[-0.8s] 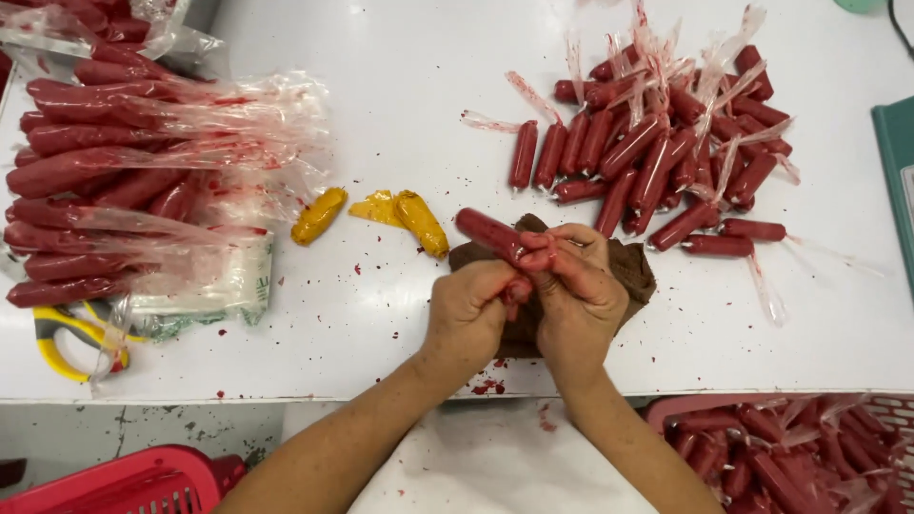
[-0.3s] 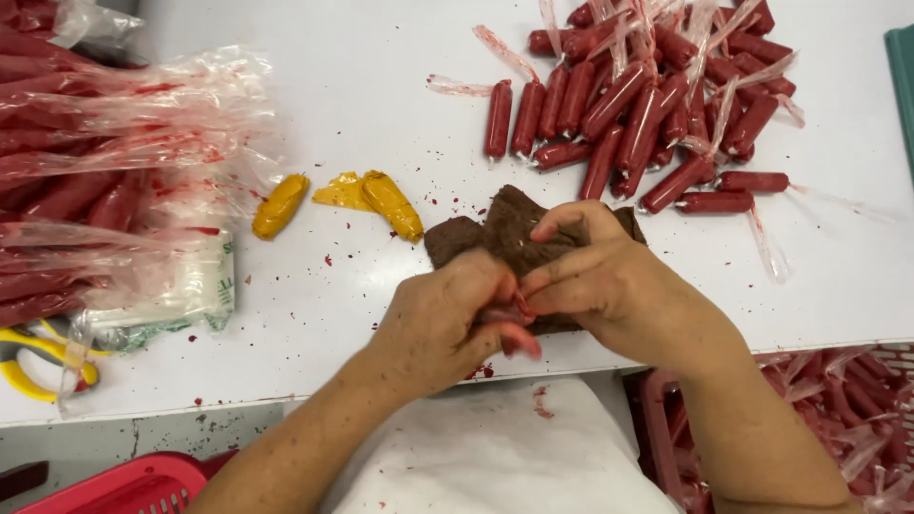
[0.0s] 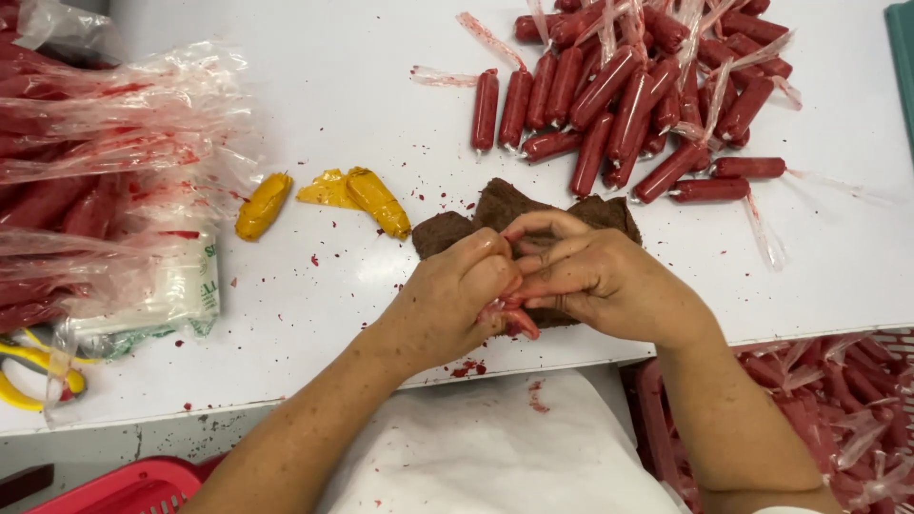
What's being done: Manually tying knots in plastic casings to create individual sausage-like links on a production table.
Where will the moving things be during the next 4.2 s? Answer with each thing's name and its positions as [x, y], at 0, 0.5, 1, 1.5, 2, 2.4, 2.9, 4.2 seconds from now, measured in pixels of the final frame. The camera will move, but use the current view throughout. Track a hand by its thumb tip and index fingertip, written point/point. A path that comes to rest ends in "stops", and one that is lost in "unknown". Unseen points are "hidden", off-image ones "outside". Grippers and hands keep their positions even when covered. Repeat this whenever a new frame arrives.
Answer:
red sausage in clear plastic casing: [491, 297] [502, 282] [501, 284] [523, 280] [543, 276] [533, 292] [737, 151] hidden
left hand: [540, 324]/[506, 290] [519, 280]/[513, 241] [516, 316]/[502, 211] [508, 299]/[545, 309] [468, 163]/[470, 147] [533, 228]/[545, 218] [392, 231]/[410, 187] [525, 334]/[539, 278]
right hand: [531, 296]/[507, 299] [503, 279]/[547, 244] [508, 262]/[497, 260] [507, 286]/[489, 263] [550, 208]/[535, 220] [521, 240]/[513, 254] [790, 71]/[777, 76] [530, 317]/[546, 254]

